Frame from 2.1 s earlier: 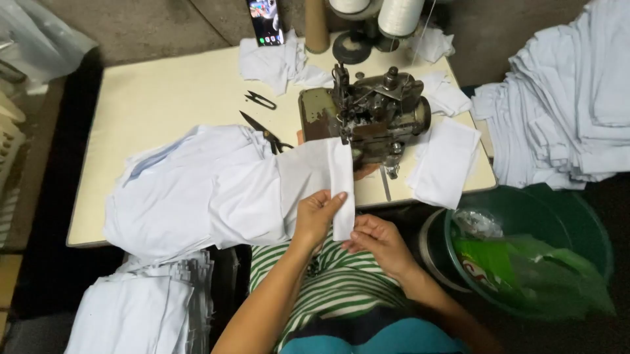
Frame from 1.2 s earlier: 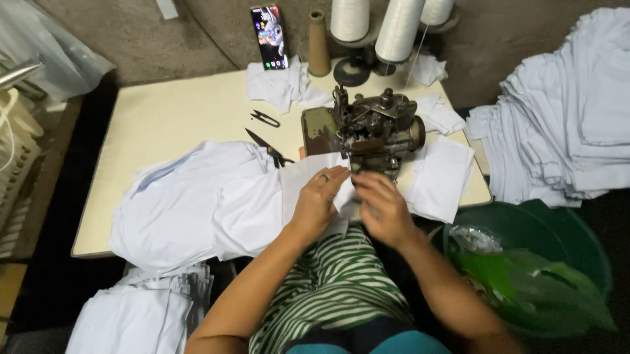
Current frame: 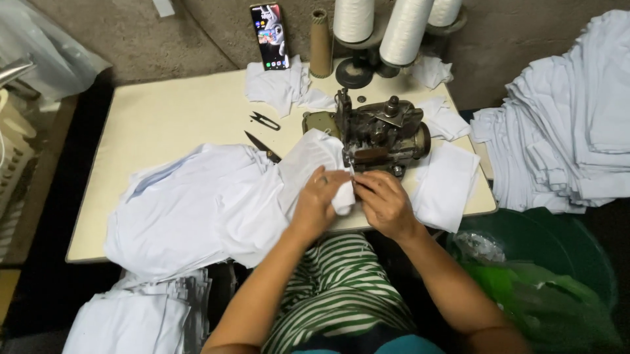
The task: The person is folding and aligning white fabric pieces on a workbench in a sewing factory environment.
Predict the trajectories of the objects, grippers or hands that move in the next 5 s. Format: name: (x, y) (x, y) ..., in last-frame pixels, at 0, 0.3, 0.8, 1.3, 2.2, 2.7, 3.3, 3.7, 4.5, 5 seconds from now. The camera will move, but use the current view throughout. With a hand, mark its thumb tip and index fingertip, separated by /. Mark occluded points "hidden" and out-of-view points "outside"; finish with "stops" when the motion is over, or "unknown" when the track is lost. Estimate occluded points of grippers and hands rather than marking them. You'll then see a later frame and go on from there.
white fabric sleeve piece: (300, 177) (300, 172) (296, 170) (285, 177) (274, 204) (278, 205) (271, 230) (267, 228) hidden hidden
white fabric sleeve piece: hidden hidden hidden hidden hidden hidden (195, 202) (192, 203) (248, 222) (210, 257)
white fabric cuff strip: (342, 182) (341, 172) (336, 157) (327, 143) hidden hidden hidden hidden hidden hidden
left hand: (350, 194)/(351, 181) (348, 198)/(354, 187) (349, 186)/(353, 179) (352, 181)/(350, 178) (344, 193)/(341, 190) (348, 212)/(352, 204) (235, 218)/(218, 215) (220, 208)/(211, 209) (253, 223)/(254, 230) (153, 255)/(160, 239)
right hand: (362, 190)/(354, 189) (364, 186)/(354, 184) (361, 189)/(353, 190) (378, 183)/(368, 174) (344, 230)/(346, 221) (329, 248)/(325, 226) (305, 261)/(292, 228) (299, 265)/(290, 236) (266, 260)/(262, 190) (232, 239)/(235, 235)

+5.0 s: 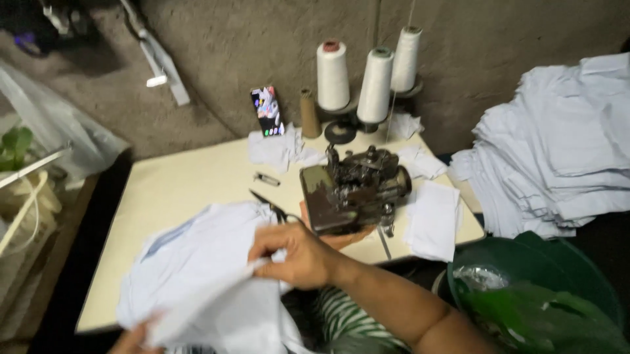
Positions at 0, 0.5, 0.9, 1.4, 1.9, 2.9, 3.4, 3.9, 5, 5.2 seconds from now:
white fabric sleeve piece: (222, 310) (287, 251) (297, 260) (293, 251) (298, 243) (295, 242) (295, 241) (302, 256) stops
left hand: (161, 320)/(168, 303) (296, 187)/(296, 184) (326, 221)/(323, 213) (356, 232)/(341, 203) (339, 249)/(331, 224) (323, 253)/(322, 239) (310, 264)/(310, 252) (387, 263)/(389, 256) (414, 243)/(411, 235) (415, 243)/(409, 234)
right hand: (250, 271)/(253, 268) (315, 242)/(305, 236) (327, 272)/(318, 276) (346, 268)/(339, 263) (411, 44)/(397, 46) (353, 28)/(363, 11) (425, 106)/(430, 102) (419, 249)/(421, 249) (421, 246)/(423, 244) (422, 247)/(426, 243)

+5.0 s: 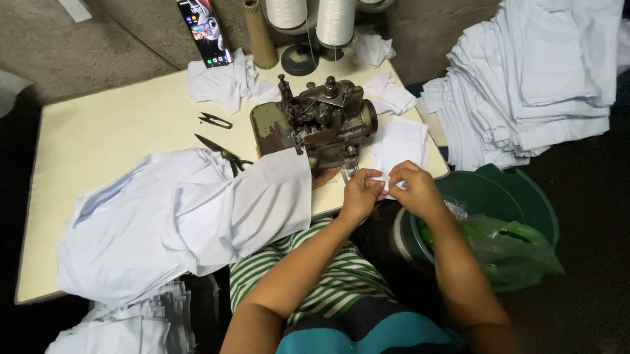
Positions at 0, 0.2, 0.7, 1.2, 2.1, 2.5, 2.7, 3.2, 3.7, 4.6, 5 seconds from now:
white fabric sleeve piece: (264, 200) (264, 200) (264, 200) (264, 200) (264, 200) (264, 200) (264, 200) (264, 200) (264, 200) (264, 200) (265, 214)
white fabric cuff strip: (400, 155) (401, 154) (436, 149) (366, 234) (300, 224) (316, 234) (304, 215) (302, 206) (309, 204) (306, 214) (303, 212)
left hand: (382, 183)/(380, 175) (384, 183)/(379, 174) (379, 191)/(385, 183) (366, 229)/(363, 224) (271, 181)/(270, 181) (279, 167)/(284, 181) (283, 184)/(276, 174) (268, 164)/(266, 158) (294, 156)/(285, 145) (291, 163)/(283, 152) (291, 160)/(281, 163)
right hand: (390, 187)/(392, 185) (390, 188)/(395, 184) (462, 142)/(469, 137) (356, 201)/(350, 188) (328, 255)/(322, 240) (342, 281)/(326, 265) (331, 259)/(335, 264) (337, 244)/(339, 243) (326, 249)/(330, 258) (321, 261)/(323, 236) (316, 260)/(313, 243)

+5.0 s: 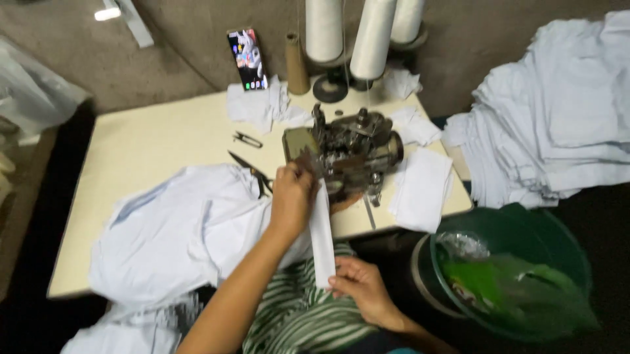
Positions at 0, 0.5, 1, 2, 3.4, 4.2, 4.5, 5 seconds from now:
white fabric sleeve piece: (285, 231) (282, 213) (276, 218) (279, 197) (276, 173) (265, 215) (290, 209) (275, 239)
white fabric cuff strip: (321, 232) (330, 230) (326, 215) (322, 190) (300, 152) hidden hidden hidden
left hand: (314, 182)/(305, 183) (344, 202)/(331, 175) (324, 207)/(328, 190) (330, 210)/(331, 196) (324, 185)/(321, 189) (318, 196)/(317, 192) (356, 202)/(354, 199) (276, 251)/(278, 218)
right hand: (330, 281)/(328, 264) (336, 269)/(336, 265) (342, 225)/(334, 216) (340, 197)/(330, 194) (343, 207)/(335, 202) (325, 253)/(327, 251) (319, 246)/(312, 238) (277, 260)/(261, 243)

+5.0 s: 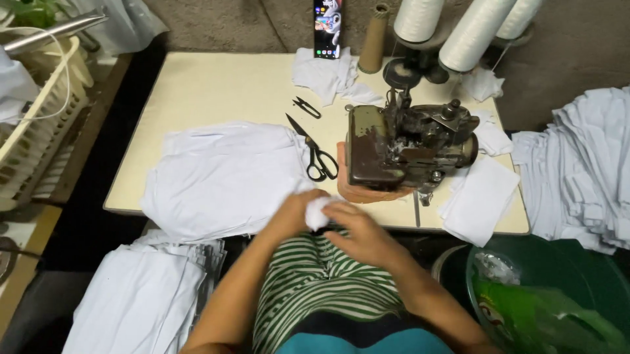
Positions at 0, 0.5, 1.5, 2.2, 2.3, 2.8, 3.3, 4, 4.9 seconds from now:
white fabric sleeve piece: (318, 211) (236, 78) stops
white fabric sleeve piece: hidden (239, 170) (247, 180) (235, 227) (233, 207) (342, 208) (341, 200) (333, 202) (333, 202)
left hand: (324, 223)/(333, 192) (299, 159)/(285, 139) (271, 179)/(273, 176) (130, 152)/(129, 151) (171, 98)/(172, 93) (384, 169)/(380, 164) (407, 195)/(401, 163) (455, 220)/(454, 212) (451, 213)/(449, 204)
right hand: (330, 232)/(319, 212) (348, 248)/(338, 224) (366, 287)/(349, 255) (312, 220)/(305, 214) (312, 225)/(318, 229) (357, 223)/(352, 218) (383, 228)/(385, 217) (458, 222)/(460, 222) (487, 214)/(490, 209)

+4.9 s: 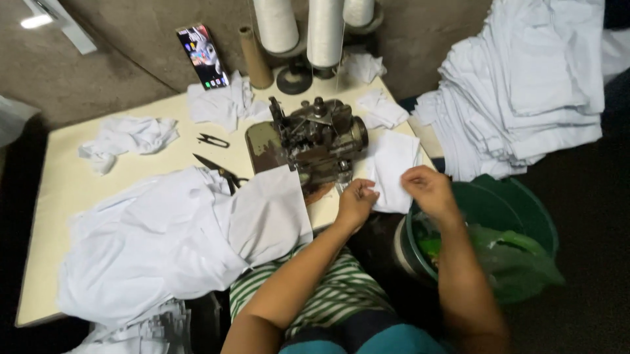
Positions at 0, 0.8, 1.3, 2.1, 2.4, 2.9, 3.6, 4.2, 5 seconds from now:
white fabric cuff strip: (394, 172) (395, 171) (446, 175) (290, 218) (272, 225) (269, 228) (287, 240) (292, 218) (303, 228)
left hand: (376, 193)/(372, 185) (373, 198)/(381, 194) (396, 220)/(392, 183) (271, 188)/(277, 192) (279, 207)/(278, 208) (248, 185)/(247, 188) (265, 200)/(257, 196) (263, 173)/(256, 169) (286, 175)/(279, 169)
right hand: (402, 183)/(403, 179) (406, 182)/(406, 182) (466, 172)/(467, 172) (314, 236)/(306, 226) (303, 251)/(286, 219) (305, 240)/(296, 236) (318, 278)/(322, 276) (331, 259)/(330, 257) (321, 274)/(321, 248)

